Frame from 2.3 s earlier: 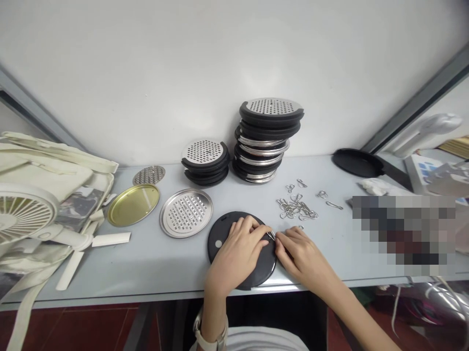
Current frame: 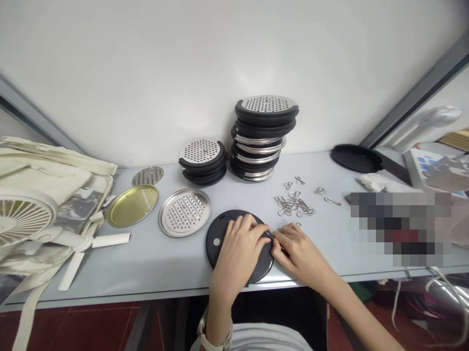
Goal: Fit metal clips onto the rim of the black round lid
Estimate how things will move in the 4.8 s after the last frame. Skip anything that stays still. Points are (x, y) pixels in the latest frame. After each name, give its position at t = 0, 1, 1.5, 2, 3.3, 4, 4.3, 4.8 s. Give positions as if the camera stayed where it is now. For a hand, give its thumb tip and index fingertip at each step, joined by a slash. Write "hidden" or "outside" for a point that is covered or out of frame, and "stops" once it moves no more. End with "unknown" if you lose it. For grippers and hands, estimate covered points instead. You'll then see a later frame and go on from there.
right hand: (274, 240)/(279, 253) (273, 241)/(280, 257) (274, 240)/(280, 255) (272, 239)/(281, 256) (272, 239)/(281, 256) (273, 238)/(281, 253) (276, 236)/(275, 242) (274, 237)/(280, 251)

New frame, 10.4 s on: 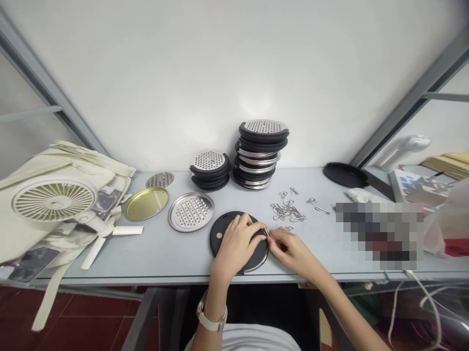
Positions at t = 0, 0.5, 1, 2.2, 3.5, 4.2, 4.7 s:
right hand: (268, 238)/(280, 250) (269, 236)/(284, 247) (269, 239)/(282, 252) (269, 238)/(277, 250) (269, 235)/(273, 246) (268, 238)/(273, 251) (268, 237)/(269, 246)

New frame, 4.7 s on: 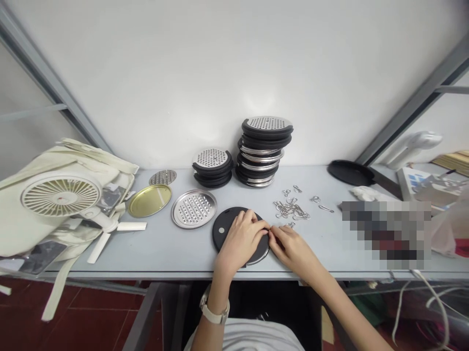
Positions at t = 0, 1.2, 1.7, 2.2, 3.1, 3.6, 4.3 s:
left hand: (265, 230)/(270, 229) (265, 229)/(272, 228) (265, 229)/(271, 227) (264, 229)/(269, 219) (265, 229)/(271, 223) (262, 225)/(265, 230) (266, 232)/(263, 226)

